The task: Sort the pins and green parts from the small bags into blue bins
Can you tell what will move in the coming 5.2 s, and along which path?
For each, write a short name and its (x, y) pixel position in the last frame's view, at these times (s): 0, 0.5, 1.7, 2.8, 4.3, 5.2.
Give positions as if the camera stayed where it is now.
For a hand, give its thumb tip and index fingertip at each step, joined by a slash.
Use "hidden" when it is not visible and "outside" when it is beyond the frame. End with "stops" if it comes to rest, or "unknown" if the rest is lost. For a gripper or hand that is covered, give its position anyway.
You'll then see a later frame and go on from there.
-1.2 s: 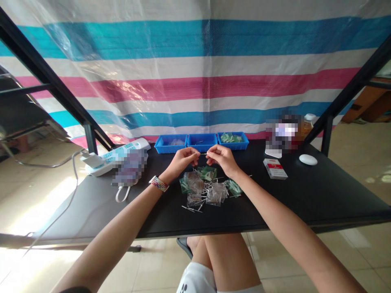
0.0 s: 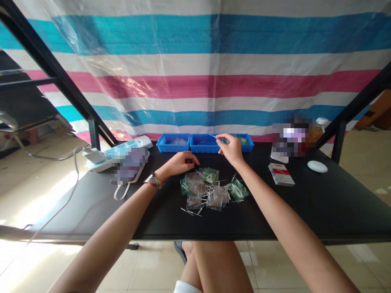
left hand: (193, 165)/(199, 165) (197, 172)/(196, 173) (207, 158)/(206, 158) (202, 154)/(200, 157) (192, 174)/(194, 174) (203, 161)/(198, 160)
right hand: (217, 140)/(217, 140) (219, 154)/(216, 156) (204, 162)/(206, 163) (211, 156)/(214, 157) (215, 157)/(212, 157) (209, 159)/(210, 160)

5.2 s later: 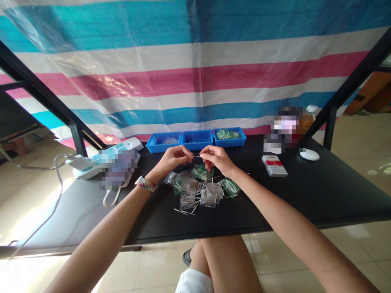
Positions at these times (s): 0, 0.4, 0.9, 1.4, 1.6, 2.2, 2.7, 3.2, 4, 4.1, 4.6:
thin metal pin: (197, 156) (197, 155) (197, 155) (198, 155) (197, 142) hidden hidden hidden hidden hidden hidden
small clear bag of pins: hidden hidden hidden hidden hidden (180, 167) (186, 158) (195, 153) (169, 137) (168, 138) hidden
left hand: (194, 159)/(189, 158) (195, 157)/(193, 158) (195, 156)/(191, 159) (194, 158)/(191, 158) (188, 161)/(189, 161) (187, 175)/(191, 170) (186, 152)/(185, 149) (189, 147)/(187, 162) (167, 138)/(164, 139) (165, 137)/(164, 140) (169, 142)/(170, 143)
right hand: (199, 156)/(201, 156) (200, 155)/(203, 154) (200, 155)/(203, 153) (200, 156)/(205, 155) (204, 147)/(206, 145) (207, 152)/(204, 152) (198, 155)/(198, 154) (199, 156)/(196, 155) (195, 170)/(191, 169) (192, 176)/(185, 175) (194, 171)/(187, 168)

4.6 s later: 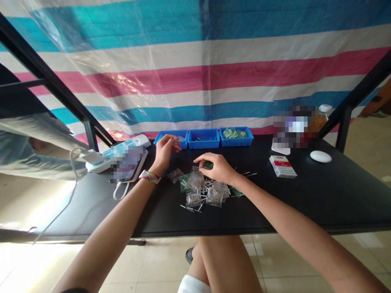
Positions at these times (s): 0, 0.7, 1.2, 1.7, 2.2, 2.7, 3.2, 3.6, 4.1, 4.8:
small clear bag of pins: (196, 170) (201, 150) (202, 152) (202, 151) (181, 136) hidden hidden hidden hidden hidden
small bag of green parts: (210, 170) (210, 170) (210, 170) (210, 170) (210, 170) (210, 169) (210, 155) (204, 151) (205, 152) (209, 149)
left hand: (176, 139)/(177, 140) (204, 154)/(200, 150) (207, 157)/(200, 154) (201, 149)/(201, 159) (184, 138)/(182, 136) (179, 140)/(174, 131) (202, 151)/(203, 157) (205, 157)/(199, 159) (200, 150)/(204, 162) (204, 154)/(205, 154)
right hand: (200, 168)/(194, 165) (202, 157)/(204, 152) (203, 162)/(207, 155) (207, 154)/(205, 156) (210, 163)/(208, 160) (214, 169)/(212, 165) (214, 149)/(213, 146) (204, 159)/(205, 155) (206, 154)/(207, 157) (208, 151)/(214, 150)

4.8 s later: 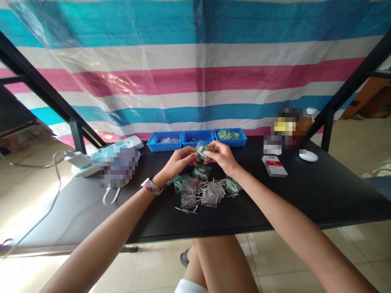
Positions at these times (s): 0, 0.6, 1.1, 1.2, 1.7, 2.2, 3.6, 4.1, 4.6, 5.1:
small bag of green parts: (205, 151) (235, 135) (229, 134) (229, 134) hidden hidden hidden hidden hidden hidden
small bag of green parts: (202, 173) (203, 170) (201, 164) (200, 162) (198, 149) (201, 148) (230, 133) (230, 134) hidden hidden
small clear bag of pins: hidden hidden hidden hidden hidden hidden (190, 175) (198, 152) (194, 152) (178, 136)
left hand: (199, 155)/(201, 156) (203, 173)/(207, 164) (201, 168)/(203, 157) (201, 166)/(201, 156) (198, 155)/(193, 147) (193, 146)/(195, 159) (193, 183)/(196, 179) (199, 159)/(194, 157) (192, 148)/(192, 164) (180, 140)/(178, 139)
right hand: (203, 152)/(209, 151) (238, 135)/(235, 134) (231, 138)/(236, 136) (231, 138)/(235, 134) (196, 160)/(198, 155) (201, 154)/(203, 156) (232, 138)/(233, 136) (198, 157)/(199, 153) (200, 157)/(194, 156) (211, 155)/(210, 157)

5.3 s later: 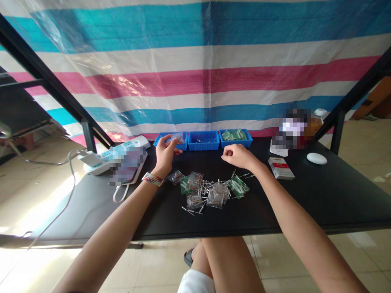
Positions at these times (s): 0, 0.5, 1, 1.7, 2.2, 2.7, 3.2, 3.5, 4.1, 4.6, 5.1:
thin metal pin: hidden (231, 176) (212, 159) (205, 153) (204, 154) (206, 154) (204, 137) hidden hidden hidden hidden
small clear bag of pins: (195, 180) (195, 180) (195, 180) (195, 180) (195, 180) (195, 180) (195, 180) (195, 180) (201, 155) (201, 154) (179, 138)
left hand: (178, 138)/(173, 136) (180, 143)/(175, 134) (188, 147)/(188, 144) (204, 156)/(200, 158) (202, 154)/(200, 160) (203, 157)/(199, 158) (199, 160)/(200, 161) (198, 158)/(199, 159) (207, 160)/(203, 161) (202, 153)/(202, 162) (181, 138)/(181, 139)
right hand: (224, 158)/(226, 160) (232, 179)/(232, 175) (216, 163)/(212, 161) (208, 153)/(210, 154) (208, 156)/(211, 155) (210, 156)/(214, 155) (214, 142)/(213, 141) (197, 173)/(202, 171) (204, 155)/(208, 155) (204, 157)/(202, 154) (215, 179)/(211, 180)

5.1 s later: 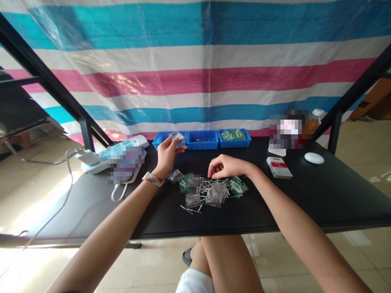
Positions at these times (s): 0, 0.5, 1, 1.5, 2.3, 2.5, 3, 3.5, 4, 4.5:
thin metal pin: hidden (218, 177) (205, 154) (205, 155) (206, 151) (204, 137) hidden hidden hidden hidden
thin metal pin: hidden hidden hidden hidden hidden hidden (200, 177) (205, 166) (205, 156) (206, 155)
left hand: (180, 138)/(180, 138) (182, 140)/(173, 130) (203, 154)/(202, 164) (205, 156)/(200, 159) (203, 158)/(200, 160) (200, 159)/(200, 161) (200, 157)/(198, 160) (200, 158)/(200, 160) (203, 155)/(198, 162) (205, 156)/(200, 158)
right hand: (214, 178)/(210, 179) (222, 177)/(219, 177) (207, 154)/(208, 154) (207, 154)/(210, 154) (209, 152)/(214, 152) (211, 145)/(211, 139) (206, 178)/(203, 178) (212, 168)/(211, 167) (208, 158)/(210, 157) (208, 155)/(211, 155)

